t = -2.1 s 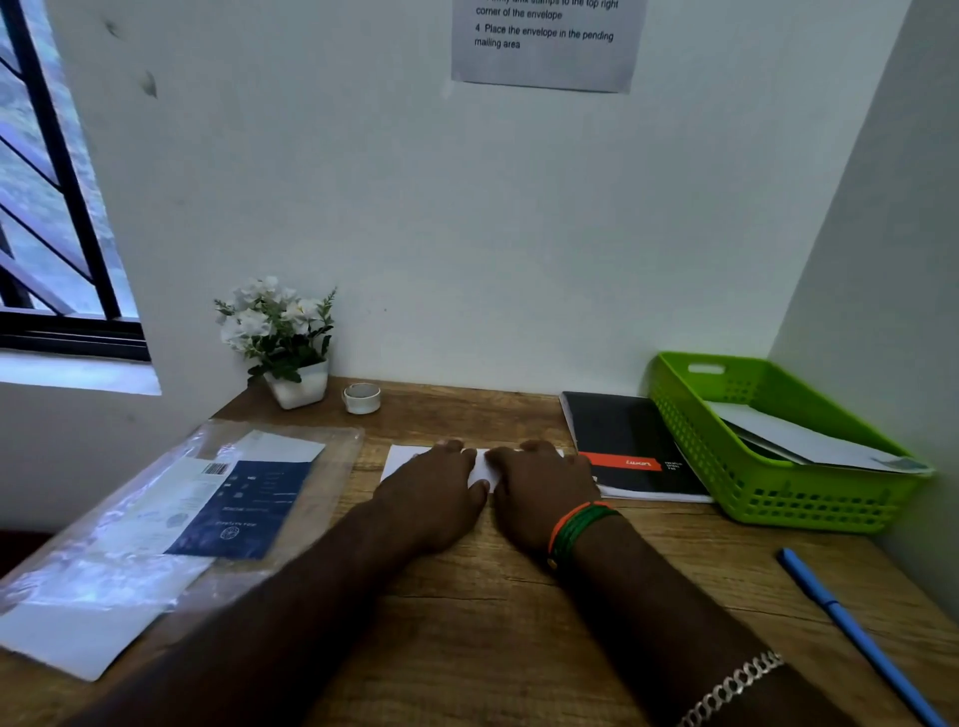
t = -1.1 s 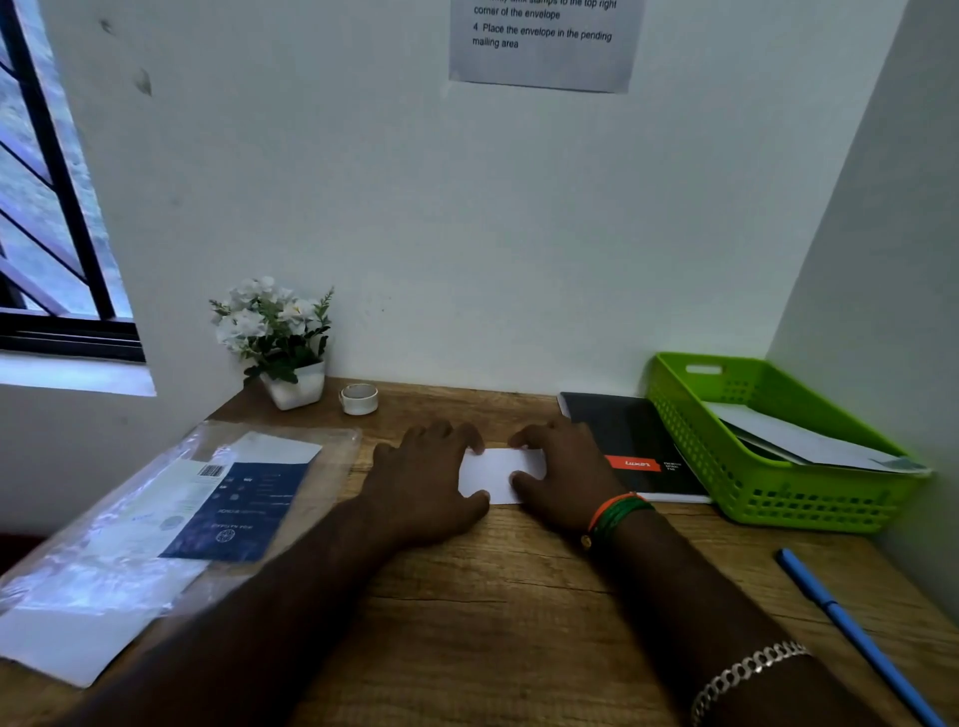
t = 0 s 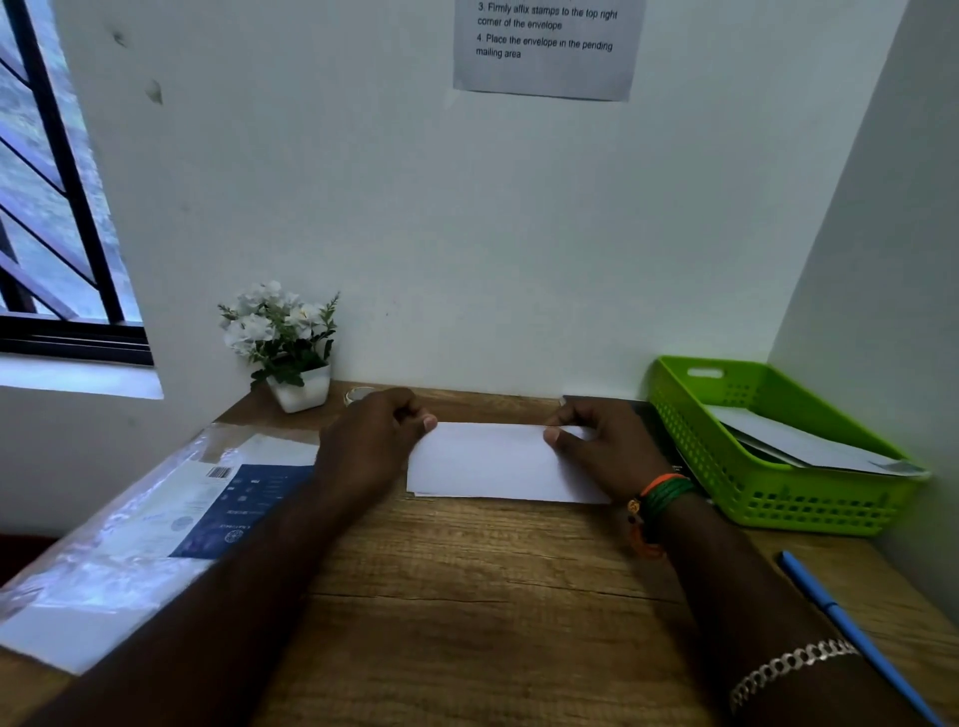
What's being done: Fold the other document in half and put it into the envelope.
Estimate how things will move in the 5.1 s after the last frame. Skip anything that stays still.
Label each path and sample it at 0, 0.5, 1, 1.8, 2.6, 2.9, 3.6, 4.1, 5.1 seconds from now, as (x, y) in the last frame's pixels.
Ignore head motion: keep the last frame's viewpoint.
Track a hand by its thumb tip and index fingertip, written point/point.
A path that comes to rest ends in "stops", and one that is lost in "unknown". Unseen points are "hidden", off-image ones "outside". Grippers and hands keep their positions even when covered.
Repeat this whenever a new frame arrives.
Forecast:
folded white paper document: (498, 462) (498, 470) (495, 493) (473, 496) (496, 502) stops
white envelope: (147, 567) (147, 567) (147, 567) (147, 567) (134, 569) (103, 612) outside (343, 382) (426, 447)
left hand: (431, 412)/(424, 423) (434, 423)/(434, 431) (442, 454)/(437, 445) (457, 528)/(442, 483) (2, 601)/(91, 562) (21, 582)/(94, 555) outside (440, 469)/(392, 270) (450, 509)/(467, 380)
right hand: (548, 434)/(546, 434) (569, 442)/(566, 442) (555, 460)/(545, 462) (527, 495)/(534, 492) (72, 684)/(102, 638) outside/(83, 696) outside (496, 334)/(518, 307) (518, 444)/(504, 444)

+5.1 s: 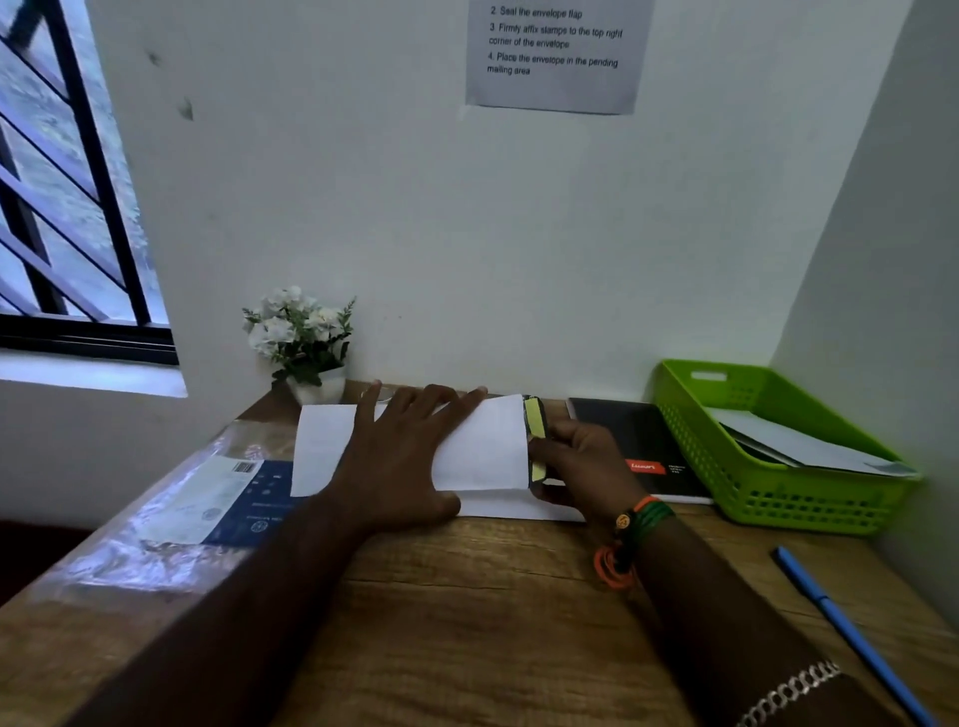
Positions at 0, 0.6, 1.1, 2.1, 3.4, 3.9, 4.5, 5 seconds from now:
folded white paper document: (502, 505) (502, 505) (502, 505) (497, 498) (597, 400) (567, 438) (548, 430) hidden
white envelope: (437, 445) (446, 449) (448, 449) (416, 442) (405, 418) (435, 441) stops
left hand: (459, 503)/(477, 383) (487, 506)/(481, 389) (495, 509)/(488, 388) (447, 492)/(444, 393) (443, 453)/(420, 361) (469, 482)/(464, 383) (473, 473)/(459, 375) (479, 476)/(465, 380)
right hand: (524, 443)/(511, 443) (539, 414)/(529, 421) (535, 419)/(526, 425) (552, 501)/(558, 455) (665, 383)/(667, 380) (598, 408)/(595, 377) (580, 418)/(572, 412) (537, 422)/(538, 410)

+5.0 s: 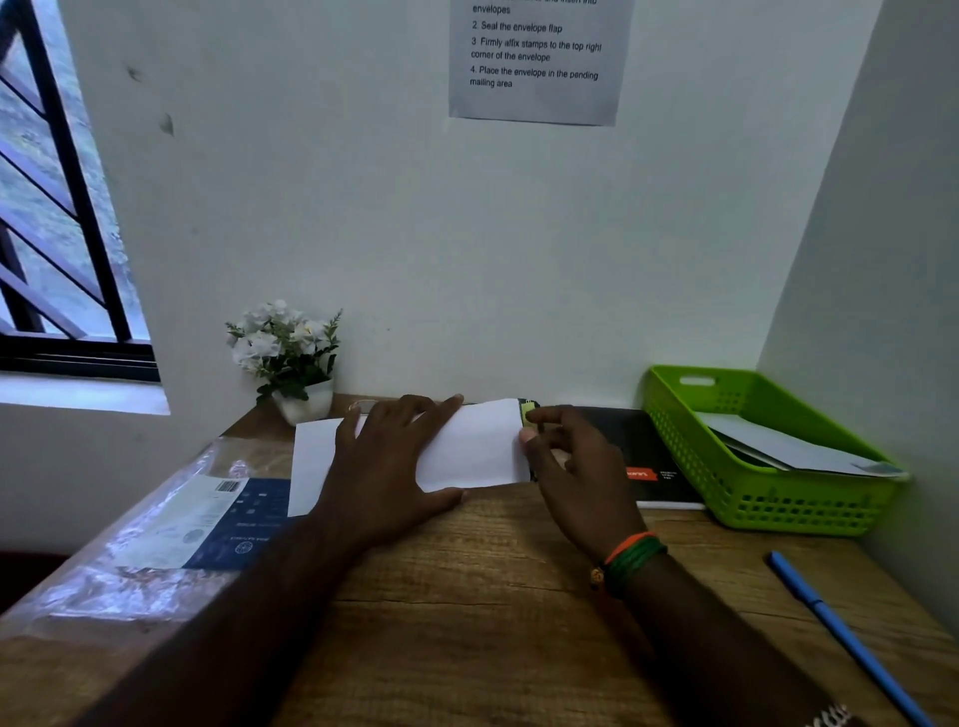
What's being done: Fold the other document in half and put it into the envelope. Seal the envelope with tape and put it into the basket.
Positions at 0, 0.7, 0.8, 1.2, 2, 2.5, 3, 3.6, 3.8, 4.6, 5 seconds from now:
white envelope: (427, 453) (429, 457) (429, 457) (431, 457) (487, 404) (466, 409) (446, 501) (458, 515) stops
small white roll of stickers: (362, 412) (362, 412) (362, 412) (362, 412) (362, 412) (362, 412) (362, 412) (362, 412) (379, 410) (504, 419) (504, 423)
left hand: (469, 488)/(453, 390) (482, 491)/(465, 416) (481, 491)/(465, 416) (486, 494)/(469, 419) (503, 415)/(500, 410) (407, 378)/(418, 374) (353, 459)/(337, 478) (374, 429)/(346, 414) (392, 418)/(369, 386) (507, 449)/(502, 385) (518, 462)/(508, 385)
right hand: (527, 431)/(527, 419) (519, 454)/(544, 427) (517, 450)/(535, 433) (521, 450)/(539, 425) (501, 433)/(503, 422) (557, 423)/(559, 406) (542, 506)/(550, 489) (550, 474)/(551, 477) (542, 468)/(545, 467) (526, 428)/(531, 405) (511, 451)/(525, 399)

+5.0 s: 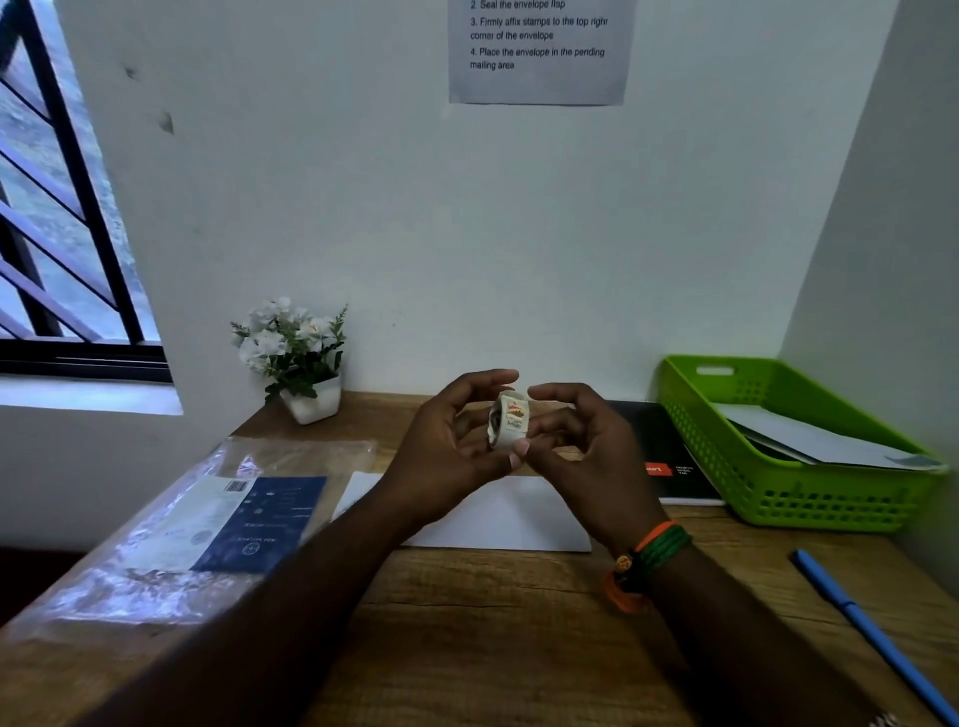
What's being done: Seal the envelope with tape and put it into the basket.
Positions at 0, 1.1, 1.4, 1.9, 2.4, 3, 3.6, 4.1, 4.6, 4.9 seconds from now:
small white roll of stickers: (508, 420) (508, 428) (509, 428) (510, 435) (509, 433) (511, 439) (513, 454) (405, 404) (410, 406) (401, 417)
small stamp sticker: hidden hidden hidden hidden hidden (524, 422) (567, 417) (567, 425) (567, 428) (566, 442)
left hand: (526, 459)/(514, 379) (525, 459)/(514, 404) (526, 461)/(514, 406) (529, 465)/(517, 409) (528, 459)/(517, 410) (533, 466)/(520, 416) (532, 484)/(521, 430) (401, 408)/(398, 391) (411, 423)/(421, 378) (544, 463)/(541, 460)
right hand: (519, 447)/(533, 393) (523, 444)/(526, 416) (525, 441)/(528, 416) (531, 431)/(530, 423) (537, 433)/(534, 419) (538, 423)/(536, 426) (567, 400)/(563, 403) (578, 418)/(579, 419) (579, 420)/(579, 420) (573, 438)/(574, 433)

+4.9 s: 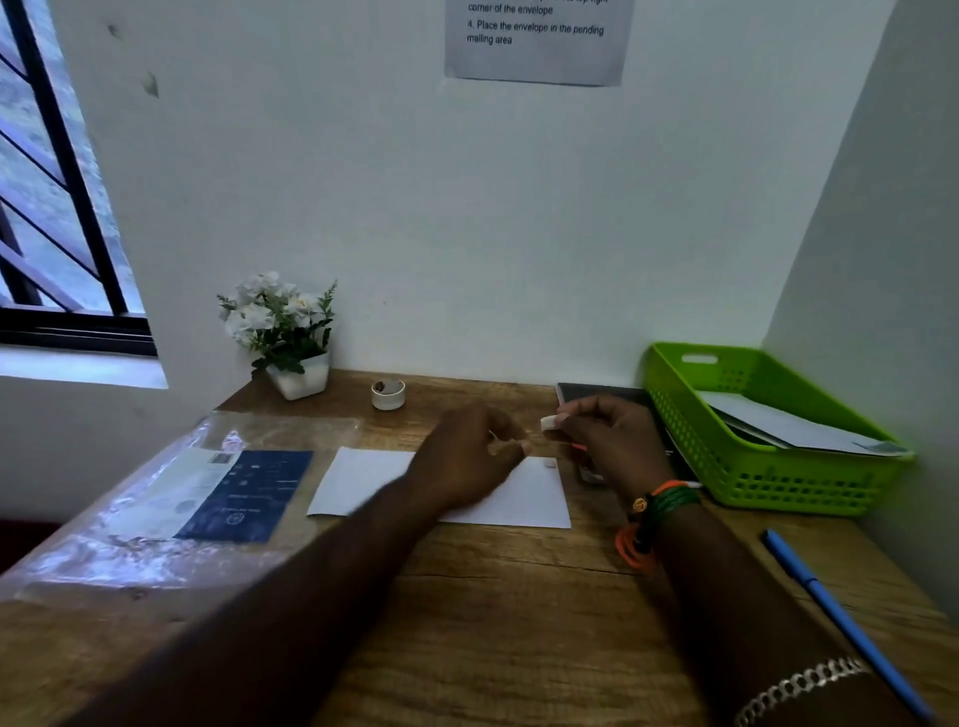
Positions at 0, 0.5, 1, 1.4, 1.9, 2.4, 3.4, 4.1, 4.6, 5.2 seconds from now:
white envelope: (442, 489) (442, 489) (442, 489) (442, 489) (435, 511) stops
small stamp sticker: (550, 423) (524, 431) (535, 443) (576, 434) (559, 467) (552, 479) (549, 481) (546, 483) hidden hidden
left hand: (528, 442)/(525, 440) (523, 433)/(504, 405) (532, 443)/(513, 414) (547, 501)/(527, 443) (542, 522)/(532, 474) (543, 523)/(533, 475) (543, 524)/(544, 481) (543, 523)/(540, 479) (542, 523)/(537, 481) (543, 523)/(532, 470)
right hand: (557, 419)/(558, 414) (530, 436)/(533, 412) (543, 418)/(546, 434) (585, 423)/(581, 429) (564, 452)/(562, 462) (552, 465)/(554, 474) (546, 475)/(558, 449) (557, 478)/(543, 480) (566, 502)/(542, 484) (571, 531)/(537, 481)

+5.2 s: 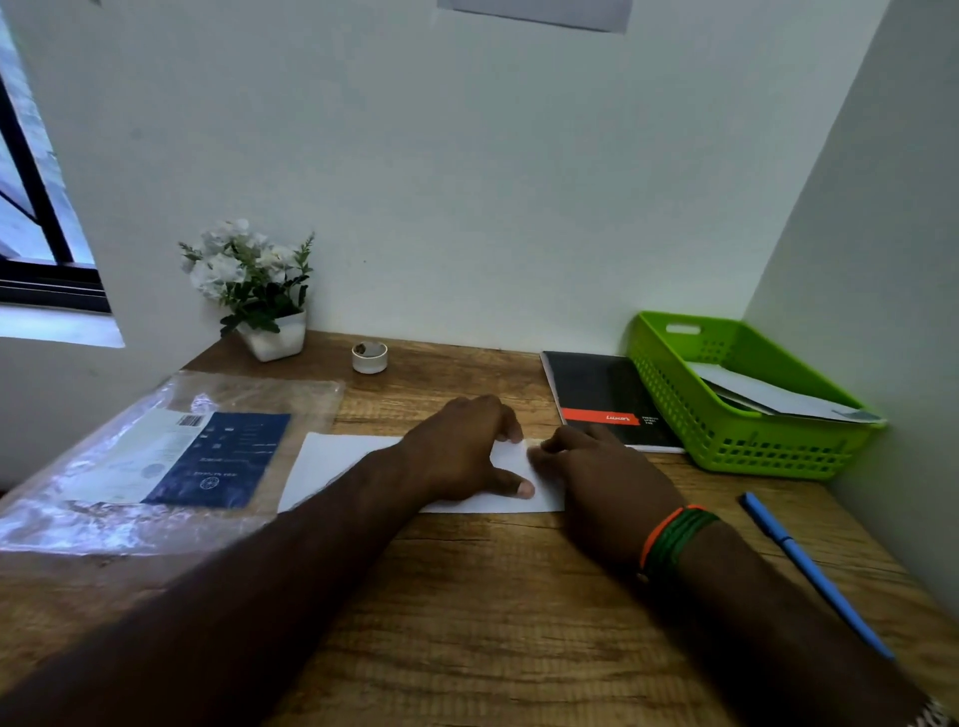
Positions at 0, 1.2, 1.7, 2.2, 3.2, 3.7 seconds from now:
white envelope: (426, 474) (424, 474) (427, 475) (425, 474) (467, 476) (680, 395)
left hand: (531, 487)/(519, 436) (530, 489)/(527, 437) (531, 494)/(529, 439) (535, 494)/(534, 437) (398, 459)/(364, 407) (512, 319)/(509, 313)
right hand: (559, 495)/(525, 446) (558, 470)/(523, 440) (552, 469)/(544, 456) (543, 472)/(541, 464) (552, 472)/(546, 451) (809, 431)/(817, 414)

